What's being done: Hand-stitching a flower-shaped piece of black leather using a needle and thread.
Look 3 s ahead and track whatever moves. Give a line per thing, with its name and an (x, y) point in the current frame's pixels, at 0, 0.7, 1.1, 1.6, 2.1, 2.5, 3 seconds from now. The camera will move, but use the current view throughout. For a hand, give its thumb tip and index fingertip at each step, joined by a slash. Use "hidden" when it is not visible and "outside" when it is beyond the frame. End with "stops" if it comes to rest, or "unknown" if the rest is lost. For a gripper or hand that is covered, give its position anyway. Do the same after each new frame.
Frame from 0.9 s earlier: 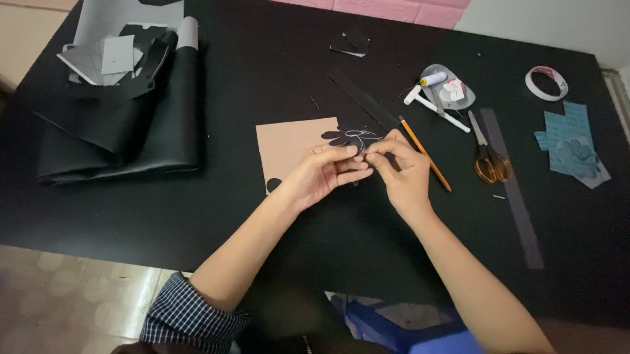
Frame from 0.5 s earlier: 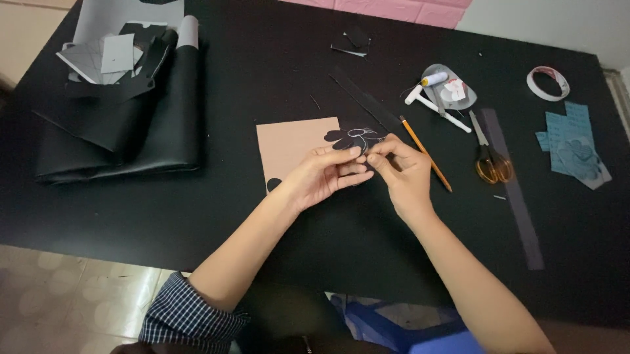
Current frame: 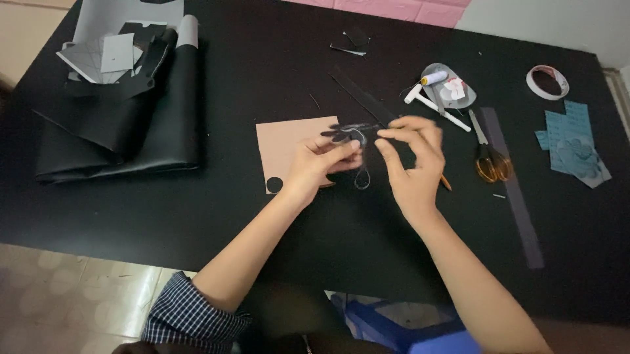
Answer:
black leather flower: (350, 133) (315, 114) (272, 102) (292, 108) (337, 120) (341, 123) (344, 123)
needle with white thread: (374, 136) (374, 132) (420, 123) (431, 138) (361, 141) stops
left hand: (360, 145)/(357, 142) (331, 124)/(324, 126) (288, 107)/(285, 107) (305, 114)/(300, 113) (350, 134)/(342, 127) (357, 137)/(349, 128) (353, 144)/(351, 132)
right hand: (380, 135)/(381, 135) (395, 129)/(393, 141) (464, 104)/(459, 113) (474, 104)/(468, 103) (366, 147)/(363, 140) (364, 152)/(358, 143) (364, 155)/(360, 140)

